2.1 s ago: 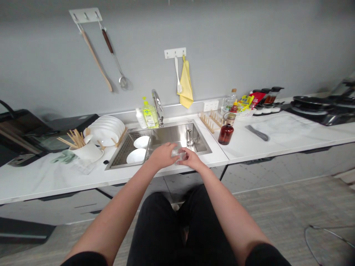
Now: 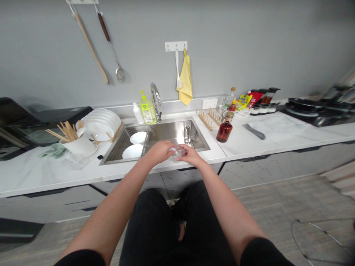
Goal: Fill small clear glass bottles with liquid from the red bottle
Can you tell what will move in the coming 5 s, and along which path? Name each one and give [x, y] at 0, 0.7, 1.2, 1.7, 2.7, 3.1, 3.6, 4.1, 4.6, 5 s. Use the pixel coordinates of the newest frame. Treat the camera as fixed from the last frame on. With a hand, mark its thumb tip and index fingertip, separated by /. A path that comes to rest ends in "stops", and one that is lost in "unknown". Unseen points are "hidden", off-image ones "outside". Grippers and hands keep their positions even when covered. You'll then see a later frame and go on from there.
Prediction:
small clear glass bottle: [179, 153] [161, 152] [48, 184] [53, 179] [61, 171] stops
red bottle: [224, 132] [224, 132] [224, 132] [224, 132] [224, 132] [224, 132] [224, 131] [223, 132] [217, 133] [211, 134]
small black bottle cap: [100, 157] [100, 157] [100, 157] [100, 157] [102, 158] [99, 158] [97, 159] [96, 157] [145, 149] [154, 155]
white pump top with tube: [172, 149] [155, 147] hidden hidden hidden hidden hidden hidden hidden hidden
left hand: [174, 152]/[176, 149] [164, 158]/[155, 148] [68, 181]/[40, 185] unknown
right hand: [175, 161]/[176, 148] [180, 150]/[178, 141] [178, 152]/[177, 147] [178, 153]/[177, 148] [177, 152]/[177, 148] [200, 150]/[203, 150] [215, 136]/[232, 128] [215, 135]/[225, 133] unknown

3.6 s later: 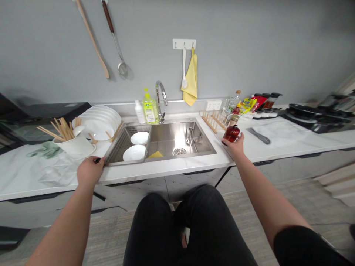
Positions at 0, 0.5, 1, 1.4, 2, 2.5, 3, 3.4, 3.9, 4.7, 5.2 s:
red bottle: [231, 134] [230, 135] [225, 136] [219, 137] [183, 147] [182, 150] stops
small black bottle cap: [97, 160] [95, 159] [151, 152] [160, 158] [161, 153] [182, 137] [179, 143] stops
left hand: [105, 157]/[100, 160] [103, 157]/[99, 158] [154, 154]/[151, 152] [166, 159]/[159, 158] [164, 153]/[160, 151] [182, 137]/[180, 133] [183, 142]/[183, 139] [181, 140]/[183, 139] [178, 140]/[178, 138] [179, 141]/[178, 137] [185, 141]/[179, 142]
right hand: [222, 139]/[239, 131] [222, 138]/[231, 136] unknown

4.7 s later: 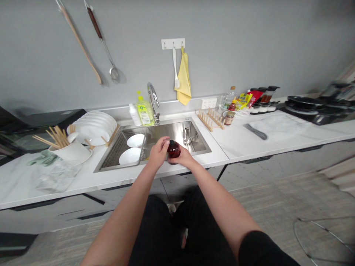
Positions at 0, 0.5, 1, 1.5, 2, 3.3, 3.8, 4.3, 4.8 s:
red bottle: [174, 151] [174, 151] [173, 150] [173, 150] [173, 150] [173, 152] [173, 150] [174, 151] [200, 140]
small black bottle cap: [172, 143] [171, 143] [172, 144] [172, 143] [172, 143] [171, 146] [172, 143] [174, 142] [204, 132]
left hand: [170, 142]/[170, 138] [176, 142]/[170, 143] [179, 152]/[173, 141] [178, 152]/[173, 142] [177, 154]/[173, 142] [177, 155]/[172, 143] [178, 154]/[172, 141] [155, 148]/[155, 148] [156, 150]/[156, 150]
right hand: [168, 161]/[169, 147] [167, 161]/[168, 146] [169, 160]/[168, 146] [168, 160]/[168, 147] [168, 160]/[168, 147] [167, 161]/[168, 149] [168, 159]/[167, 147] [167, 161]/[170, 147] [192, 148]/[198, 140]

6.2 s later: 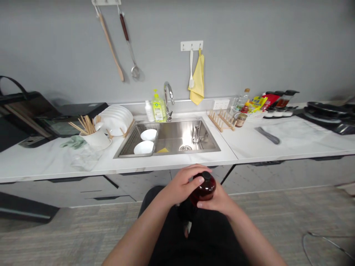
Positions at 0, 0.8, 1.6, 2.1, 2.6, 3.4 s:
red bottle: [204, 188] [203, 196] [201, 197] [197, 193] [217, 166] [220, 149]
small black bottle cap: [206, 176] [201, 188] [198, 190] [185, 177] [127, 159] [115, 145]
left hand: [206, 179]/[215, 173] [206, 192]/[206, 179] [202, 192]/[209, 183] [190, 178]/[188, 173] [130, 159]/[125, 158] [117, 147]/[113, 146]
right hand: [196, 205]/[195, 178] [193, 211]/[194, 185] [192, 209]/[192, 186] [192, 208]/[192, 185] [207, 174]/[214, 161] [212, 155]/[219, 148]

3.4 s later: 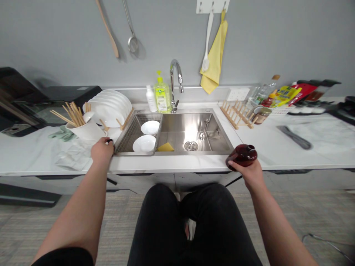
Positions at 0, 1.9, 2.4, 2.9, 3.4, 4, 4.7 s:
small clear glass bottle: [68, 158] [68, 170] [206, 235] [214, 254] [209, 234] [200, 220] [202, 226]
white pump top with tube: hidden hidden [194, 217] [199, 229] [197, 217] [188, 206] [189, 216]
left hand: [112, 143]/[109, 140] [92, 165]/[64, 165] [208, 254]/[202, 209] [205, 248]/[206, 231] [203, 237]/[201, 218] [201, 214]/[195, 199] [199, 226]/[200, 210]
right hand: [228, 161]/[236, 152] [241, 187]/[244, 180] [196, 257]/[200, 201] outside/[203, 208] [197, 255]/[200, 199] [189, 235]/[196, 194] [190, 246]/[194, 201]

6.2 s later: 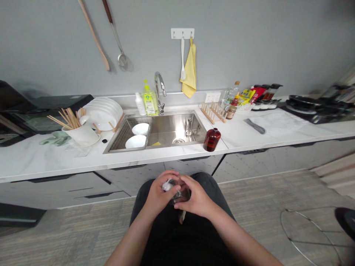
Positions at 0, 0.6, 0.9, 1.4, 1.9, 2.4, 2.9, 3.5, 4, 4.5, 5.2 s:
small clear glass bottle: [181, 193] [181, 187] [181, 187] [182, 188] [180, 190] [179, 184] [185, 170] [185, 145] stops
white pump top with tube: [167, 186] [166, 178] [163, 176] [164, 176] [162, 176] [151, 170] [126, 158] [88, 150] [97, 147] [101, 147] [101, 147]
left hand: [179, 185]/[179, 180] [171, 179]/[170, 177] [168, 178]/[167, 176] [166, 178]/[166, 171] [165, 179]/[165, 172] [155, 172]/[153, 167] [131, 160]/[125, 159] [93, 151]/[88, 152] [101, 149]/[97, 148] [102, 150]/[97, 148] [161, 146]/[160, 141]
right hand: [174, 208]/[173, 179] [180, 200]/[179, 174] [181, 200]/[178, 174] [181, 200]/[178, 175] [179, 204]/[175, 178] [178, 196]/[177, 173] [181, 180]/[185, 160] [180, 151]/[186, 139] [179, 151]/[186, 140] [179, 153]/[183, 139] [202, 156]/[205, 151]

